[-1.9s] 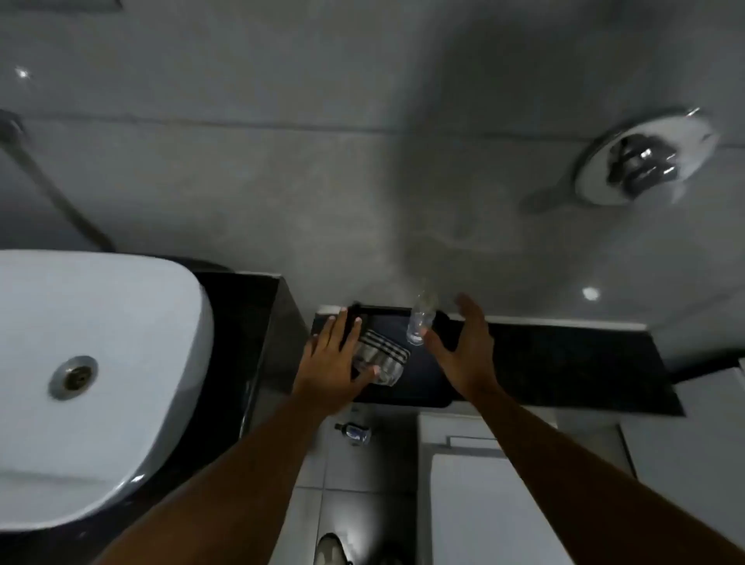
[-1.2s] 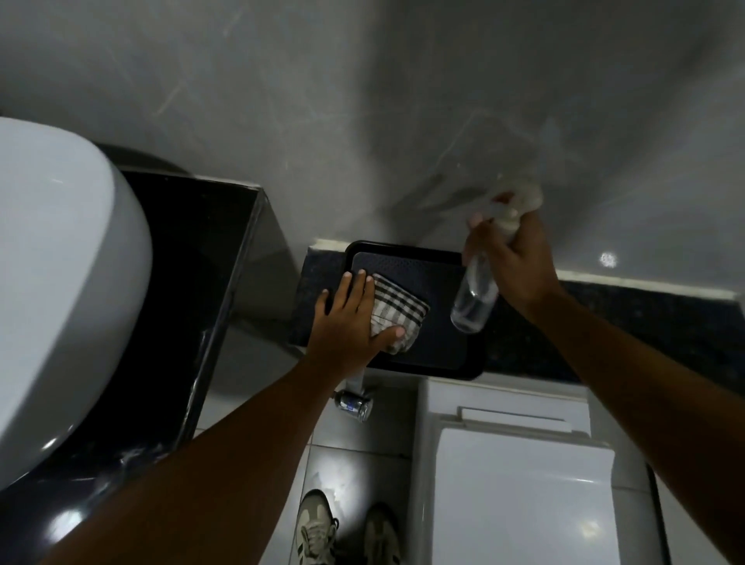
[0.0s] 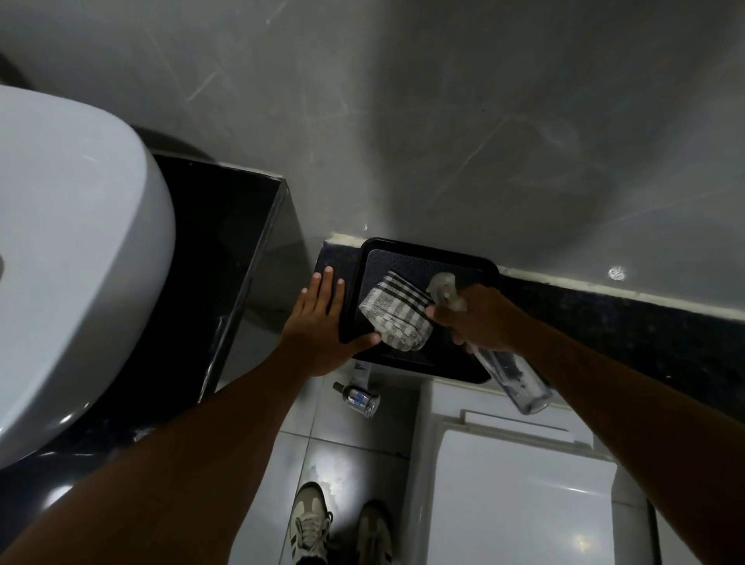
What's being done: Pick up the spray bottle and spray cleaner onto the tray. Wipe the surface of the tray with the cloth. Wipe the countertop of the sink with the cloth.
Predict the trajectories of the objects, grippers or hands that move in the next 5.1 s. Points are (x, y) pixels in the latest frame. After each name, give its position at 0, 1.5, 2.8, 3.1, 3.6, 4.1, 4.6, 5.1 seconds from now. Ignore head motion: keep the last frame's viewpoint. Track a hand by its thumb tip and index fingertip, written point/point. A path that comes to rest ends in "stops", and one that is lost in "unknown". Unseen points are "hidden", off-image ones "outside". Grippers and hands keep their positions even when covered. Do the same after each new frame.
clear spray bottle: (495, 353) (486, 278) stops
black and white checked cloth: (397, 311) (407, 311) (367, 303) (237, 289) (189, 315) (193, 320) (85, 538) outside
left hand: (374, 337)/(337, 278) (396, 336)/(391, 279) (350, 327)/(353, 256) (104, 381)/(34, 253) outside outside outside outside
right hand: (425, 306)/(446, 328) (407, 338)/(430, 308) (367, 326)/(376, 285) (263, 325)/(257, 253) (136, 342)/(193, 284) (168, 339)/(203, 284) outside/(100, 494) outside/(86, 541)

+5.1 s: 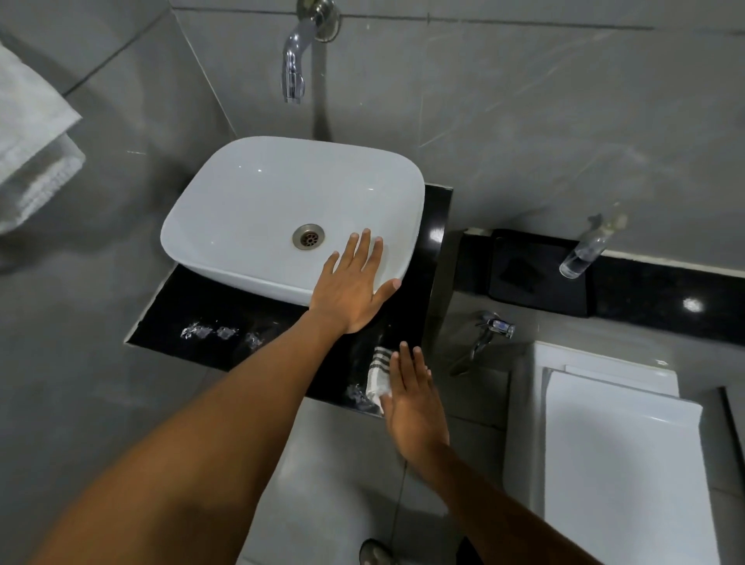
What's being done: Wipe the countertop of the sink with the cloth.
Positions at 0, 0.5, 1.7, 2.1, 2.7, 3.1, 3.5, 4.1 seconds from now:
black and white checked cloth: (387, 375) (394, 319) (386, 397) (390, 391) (318, 355) (186, 309) (256, 335) (319, 360)
left hand: (396, 280)/(376, 238) (394, 280)/(376, 238) (367, 395)/(352, 360) (401, 391)/(378, 359) (328, 348)/(296, 328) (193, 304)/(160, 298) (261, 332)/(235, 317) (325, 353)/(298, 331)
right hand: (380, 392)/(397, 353) (392, 331)/(408, 300) (404, 379)/(386, 352) (340, 285)/(344, 245) (335, 287)/(349, 256) (332, 285)/(346, 258) stops

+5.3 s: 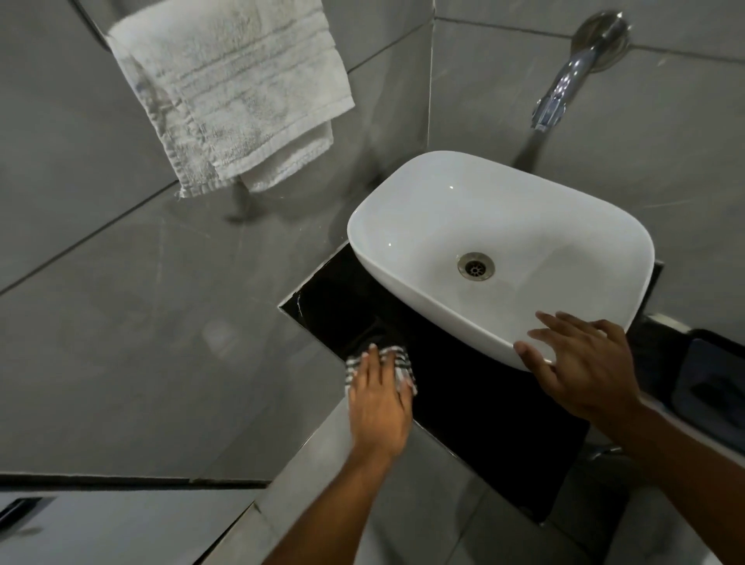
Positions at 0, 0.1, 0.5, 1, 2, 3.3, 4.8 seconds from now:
black and white checked cloth: (382, 370) (397, 386) (354, 301) (305, 305) (502, 477) (528, 416) (616, 382)
left hand: (404, 378)/(390, 354) (424, 396)/(408, 367) (364, 299)/(358, 279) (312, 303)/(303, 292) (544, 491)/(513, 452) (571, 454)/(553, 401) (615, 388)/(615, 364)
right hand: (522, 341)/(532, 340) (523, 341)/(532, 340) (522, 340)/(530, 343) (523, 342)/(534, 343) (524, 340)/(539, 346) (525, 347)/(544, 342) (610, 395)/(599, 382)

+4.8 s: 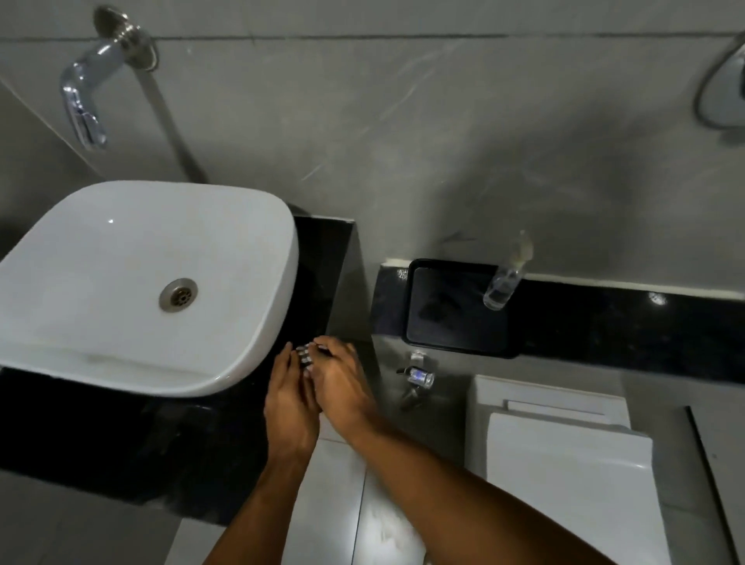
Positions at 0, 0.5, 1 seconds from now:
black and white checked cloth: (306, 358) (440, 309) (438, 310)
left hand: (303, 365)/(302, 341) (431, 308)/(423, 284) (435, 309)/(430, 279)
right hand: (304, 372)/(294, 364) (448, 300)/(444, 286) (439, 313)/(438, 286)

